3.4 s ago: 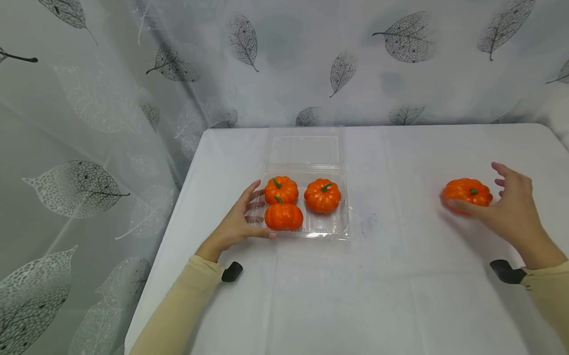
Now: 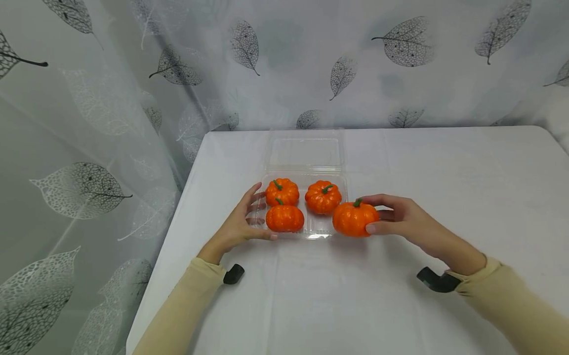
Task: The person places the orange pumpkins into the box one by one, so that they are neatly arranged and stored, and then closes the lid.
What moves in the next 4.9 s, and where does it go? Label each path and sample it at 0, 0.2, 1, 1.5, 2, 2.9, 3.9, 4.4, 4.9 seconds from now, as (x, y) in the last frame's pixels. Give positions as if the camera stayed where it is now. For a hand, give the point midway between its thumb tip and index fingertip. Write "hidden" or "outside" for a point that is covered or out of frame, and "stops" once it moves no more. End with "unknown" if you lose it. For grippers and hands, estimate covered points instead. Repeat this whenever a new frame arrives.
small orange pumpkin: (356, 219) (349, 217) (329, 220) stops
right hand: (366, 213) (360, 210) (340, 216) (337, 218) stops

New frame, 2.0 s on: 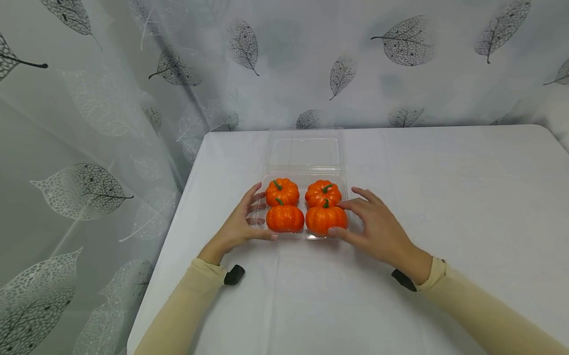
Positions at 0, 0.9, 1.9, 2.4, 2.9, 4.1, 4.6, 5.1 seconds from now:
right hand: (336, 220) (337, 223) (335, 222) (336, 221) (339, 221) (347, 187) (342, 128) (365, 110)

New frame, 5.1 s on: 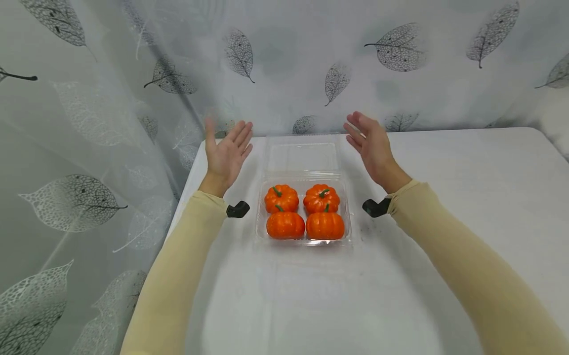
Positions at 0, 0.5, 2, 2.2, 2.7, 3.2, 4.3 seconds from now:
clear plastic box with hinged lid: (303, 191) (303, 191) (302, 183) (302, 184) (301, 205) (301, 210) (302, 213)
left hand: (230, 121) (226, 144) (227, 140) (227, 142) (238, 172) (249, 195) (253, 232)
right hand: (359, 115) (374, 138) (376, 129) (378, 130) (366, 162) (359, 191) (353, 236)

